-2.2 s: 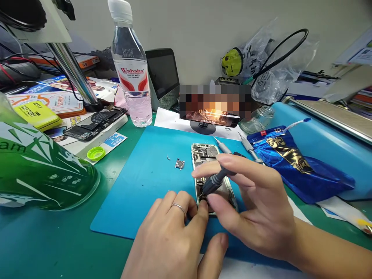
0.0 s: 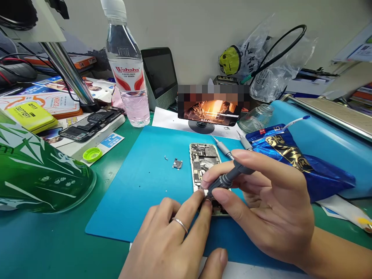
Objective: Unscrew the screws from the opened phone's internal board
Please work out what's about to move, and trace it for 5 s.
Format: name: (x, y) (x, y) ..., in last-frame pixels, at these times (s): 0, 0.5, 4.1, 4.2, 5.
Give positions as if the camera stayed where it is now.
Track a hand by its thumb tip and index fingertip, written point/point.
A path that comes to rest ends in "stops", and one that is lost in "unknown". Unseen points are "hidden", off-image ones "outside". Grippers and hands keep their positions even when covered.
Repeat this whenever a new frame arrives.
dark gray precision screwdriver: (227, 179) (232, 177) (267, 130) (267, 130) (264, 131)
left hand: (217, 242)/(213, 199) (217, 241)/(211, 200) (199, 217)/(206, 207) (199, 216)/(207, 205) (204, 216)/(207, 217)
right hand: (215, 188)/(232, 150) (217, 192)/(242, 151) (248, 134)/(272, 109) (254, 125)/(269, 108) (257, 115)/(261, 113)

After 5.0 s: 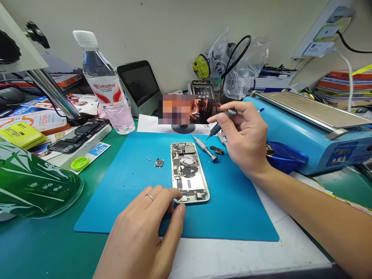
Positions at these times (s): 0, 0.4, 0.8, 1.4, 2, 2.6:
dark gray precision screwdriver: (221, 124) (218, 123) (213, 136) (206, 152) stops
left hand: (179, 202)/(181, 203) (178, 203)/(181, 202) (181, 204)/(183, 205) (180, 204)/(186, 204) (181, 205)/(184, 205) (174, 199)/(171, 204)
right hand: (216, 112)/(219, 110) (212, 118)/(212, 118) (205, 118)/(207, 132) (196, 123)/(202, 145) (214, 135)/(218, 134) (219, 132)/(213, 133)

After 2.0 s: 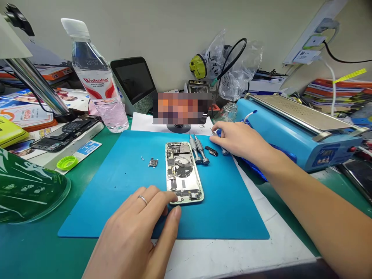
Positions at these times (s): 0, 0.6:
left hand: (176, 205)/(178, 205) (168, 200)/(165, 205)

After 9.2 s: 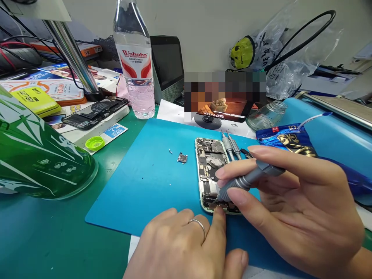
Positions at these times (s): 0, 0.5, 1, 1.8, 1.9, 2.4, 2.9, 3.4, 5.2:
light gray precision screwdriver: (249, 179) (247, 179) (246, 181) (245, 184) (244, 184) (241, 188) (237, 190) (240, 190) (329, 125)
right hand: (228, 187)/(250, 147) (225, 188)/(241, 147) (226, 188)/(238, 145) (223, 189)/(232, 148) (221, 188)/(231, 148) (230, 195)/(250, 160) unknown

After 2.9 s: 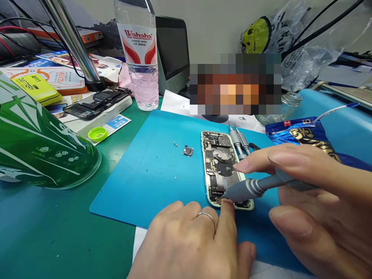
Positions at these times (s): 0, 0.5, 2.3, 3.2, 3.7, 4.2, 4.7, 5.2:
dark gray precision screwdriver: (244, 142) (244, 142) (244, 142) (244, 142) (322, 167) hidden hidden hidden
light gray precision screwdriver: (262, 185) (263, 185) outside (267, 142) hidden hidden hidden (261, 132)
left hand: (228, 220)/(224, 230) (226, 222)/(222, 232) (243, 234)/(226, 203) (235, 235)/(225, 206) (242, 227)/(230, 199) (232, 233)/(230, 207) (235, 228)/(230, 209) (241, 227)/(225, 207)

